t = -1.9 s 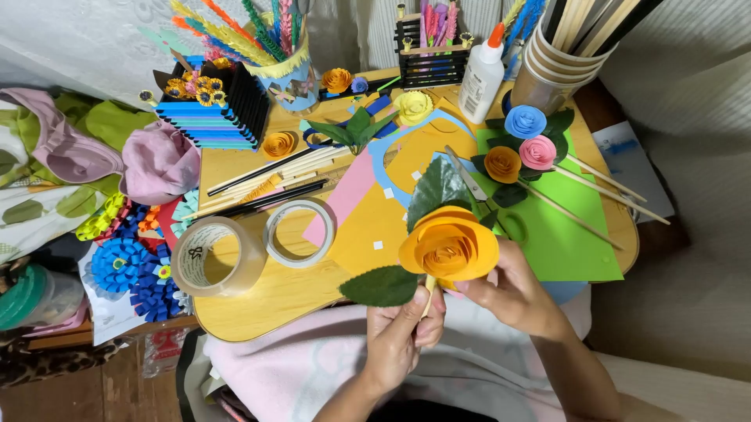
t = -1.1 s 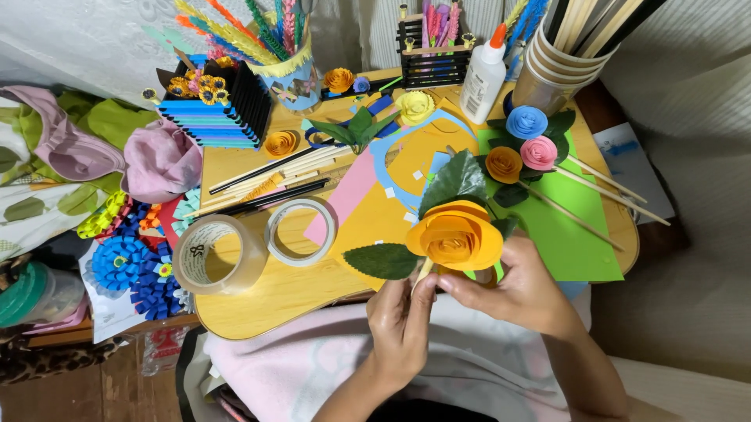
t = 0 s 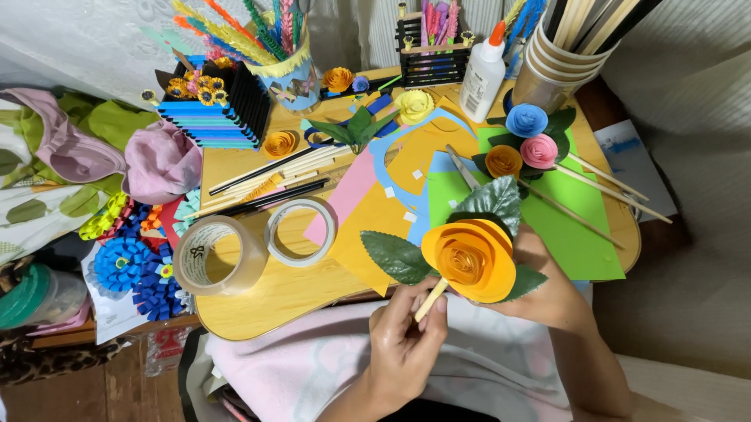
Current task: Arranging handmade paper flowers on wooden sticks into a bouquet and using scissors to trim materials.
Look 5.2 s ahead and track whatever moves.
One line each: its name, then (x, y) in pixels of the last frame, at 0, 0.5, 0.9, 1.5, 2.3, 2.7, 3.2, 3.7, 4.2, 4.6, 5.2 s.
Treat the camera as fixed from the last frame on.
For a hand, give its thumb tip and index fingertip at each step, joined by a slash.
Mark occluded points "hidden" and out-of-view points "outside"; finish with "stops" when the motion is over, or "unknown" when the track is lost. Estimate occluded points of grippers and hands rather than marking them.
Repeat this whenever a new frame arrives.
orange paper rose with leaves on a wooden stick: (466, 261) (467, 261) (472, 260) (431, 238) (441, 226) (442, 218) (438, 229) (439, 220) (451, 228) (454, 231) (449, 236)
left hand: (441, 303)/(442, 288) (429, 304)/(408, 340) (441, 310)/(446, 300) (424, 303)/(437, 309) (430, 306)/(435, 292) (416, 298)/(428, 298) (434, 311)/(422, 316) (425, 294)/(442, 293) (425, 300)/(446, 294) (419, 299)/(447, 310) (428, 303)/(436, 279)
right hand: (451, 288)/(466, 270) (450, 293)/(467, 273) (453, 290)/(465, 256) (439, 287)/(442, 273) (442, 284)/(451, 264) (465, 300)/(452, 267) (467, 297)/(449, 256) (465, 283)/(460, 272) (464, 290)/(460, 256) (467, 295)/(451, 257) (459, 292)/(451, 251)

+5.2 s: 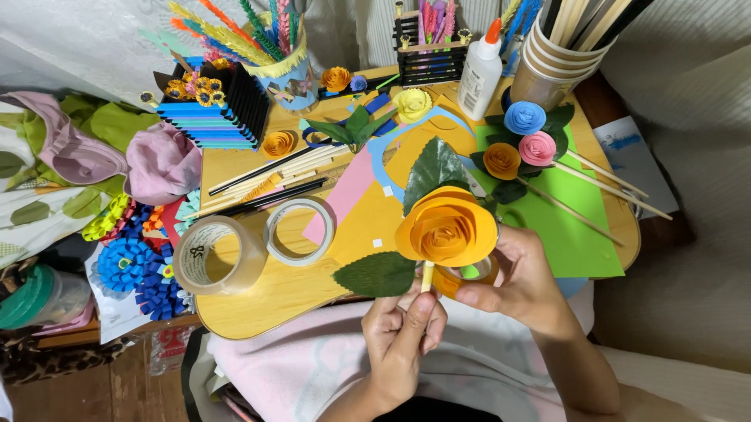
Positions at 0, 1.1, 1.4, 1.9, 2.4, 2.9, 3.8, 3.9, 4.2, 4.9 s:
orange paper rose with leaves on a wooden stick: (445, 234) (477, 182) (456, 168) (465, 192) (458, 171) (465, 190) (477, 193) (480, 200) (483, 202) (468, 196)
small amber tape roll: (465, 275) (431, 214) (421, 219) (406, 216) (409, 217) (411, 222) (420, 227) (425, 231) (430, 232) (416, 217)
green-handled scissors: (478, 191) (478, 191) (478, 191) (507, 217) (510, 198) (525, 206) (521, 213) (524, 211) (527, 211) (504, 205)
left hand: (423, 301)/(432, 277) (420, 233)/(414, 238) (394, 216)/(403, 218) (387, 213)/(402, 203) (406, 223)/(401, 197) (408, 233)/(401, 208) (410, 234)/(413, 194) (413, 237)/(416, 196) (427, 243)/(420, 196) (423, 230)/(406, 175)
right hand: (454, 290)/(447, 249) (454, 239)/(451, 216) (493, 228)/(492, 209) (506, 233)/(503, 207) (530, 216)/(519, 190) (554, 227)/(517, 180) (532, 214)/(501, 179) (529, 215)/(499, 177) (526, 216)/(494, 177) (509, 213)/(483, 182)

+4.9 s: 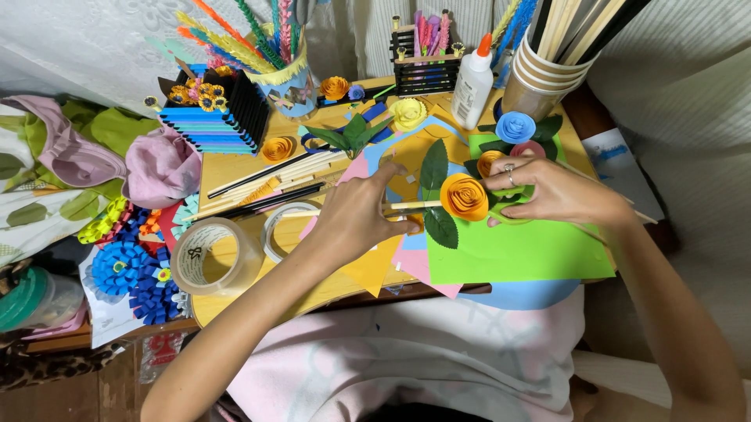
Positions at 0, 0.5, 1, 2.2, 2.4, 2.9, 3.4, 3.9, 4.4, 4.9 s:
orange paper rose with leaves on a wooden stick: (460, 198) (446, 191) (450, 163) (405, 164) (412, 167) (433, 178) (436, 177) (436, 177) (454, 197) (461, 194)
small amber tape roll: (411, 218) (395, 208) (379, 198) hidden hidden hidden hidden hidden hidden hidden
green-handled scissors: (493, 203) (477, 194) (460, 188) (398, 182) stops
left hand: (418, 231)/(402, 178) (405, 222)/(392, 172) (402, 221)/(405, 198) (395, 237)/(402, 236) (411, 243)/(420, 248) (420, 244)/(438, 252) (421, 238)/(432, 258) (421, 241)/(441, 251) (432, 269)/(450, 280) (441, 276)/(459, 287)
right hand: (500, 215)/(475, 187) (484, 213)/(458, 194) (477, 214)/(469, 192) (462, 217)/(460, 194) (457, 209)/(445, 195) (432, 232)/(431, 228) (434, 232)/(436, 226) (427, 229)/(433, 230) (441, 253)/(452, 242) (447, 251)/(434, 243)

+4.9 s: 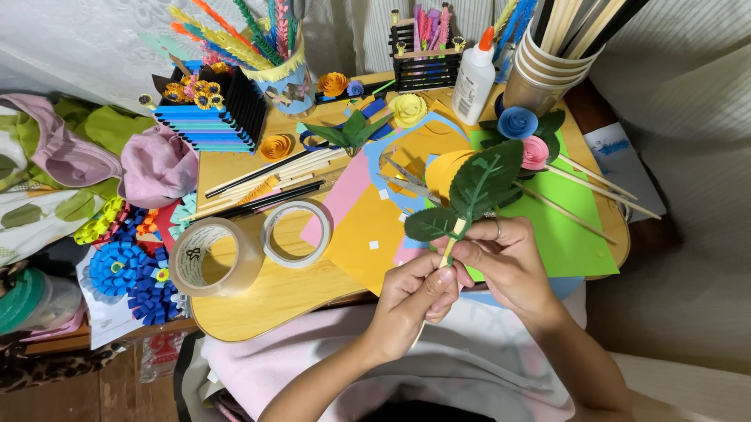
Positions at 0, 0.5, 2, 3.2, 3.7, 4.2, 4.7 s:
orange paper rose with leaves on a wooden stick: (466, 190) (464, 191) (455, 202) (437, 196) (396, 109) (375, 100) (410, 98)
left hand: (447, 273)/(466, 284) (445, 274)/(462, 287) (447, 275)/(462, 283) (415, 241)/(411, 217) (392, 170)/(404, 160) (385, 162)/(400, 148) (398, 200)/(406, 173)
right hand: (452, 249)/(439, 240) (450, 261)/(438, 249) (479, 256)/(487, 258) (442, 212)/(441, 179) (460, 131)/(450, 97) (390, 228)/(390, 218) (395, 226)/(393, 217)

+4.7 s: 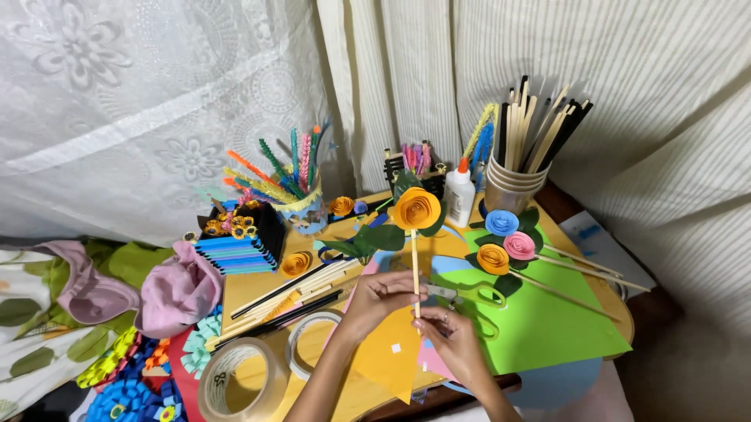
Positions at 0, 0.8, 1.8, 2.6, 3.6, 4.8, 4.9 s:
orange paper rose with leaves on a wooden stick: (415, 215) (396, 244) (399, 244) (368, 218) (353, 238) (382, 242) (387, 242)
small amber tape roll: hidden hidden hidden (410, 259) (393, 247) (423, 249) (423, 249)
green-handled scissors: (455, 294) (455, 294) (455, 294) (447, 278) (438, 273) (431, 295) (431, 295)
left hand: (420, 299)/(422, 274) (398, 271)/(399, 263) (409, 290)/(416, 285) (393, 270)/(394, 256) (395, 277)/(398, 265) (403, 276)/(410, 270) (405, 279)/(415, 277)
right hand: (416, 324)/(413, 316) (411, 327)/(408, 322) (408, 325)/(403, 318) (454, 296)/(446, 275) (449, 296)/(440, 277) (498, 253)/(491, 250) (529, 278)/(522, 266)

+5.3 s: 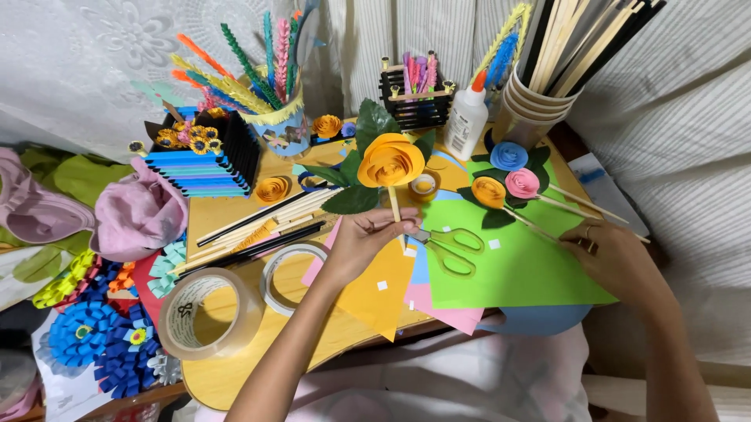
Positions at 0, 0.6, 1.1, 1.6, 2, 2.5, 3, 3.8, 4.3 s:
orange paper rose with leaves on a wooden stick: (390, 165) (401, 147) (394, 151) (394, 147) (394, 148) (395, 143) (392, 158) stops
orange paper rose with leaves on a wooden stick: (490, 193) (505, 156) (497, 145) (490, 145) (475, 144) (459, 135) stops
left hand: (408, 224)/(418, 219) (410, 224)/(420, 217) (411, 226)/(422, 210) (412, 223)/(421, 206) (413, 222)/(422, 205) (418, 229)/(423, 204) (415, 229)/(426, 218) stops
right hand: (564, 246)/(560, 242) (526, 242)/(521, 240) (439, 235)/(430, 224) (432, 219)/(427, 211) (429, 220)/(421, 211) (417, 219)/(412, 209) (430, 215)/(445, 189) (433, 230)/(425, 231) (418, 284)/(418, 291)

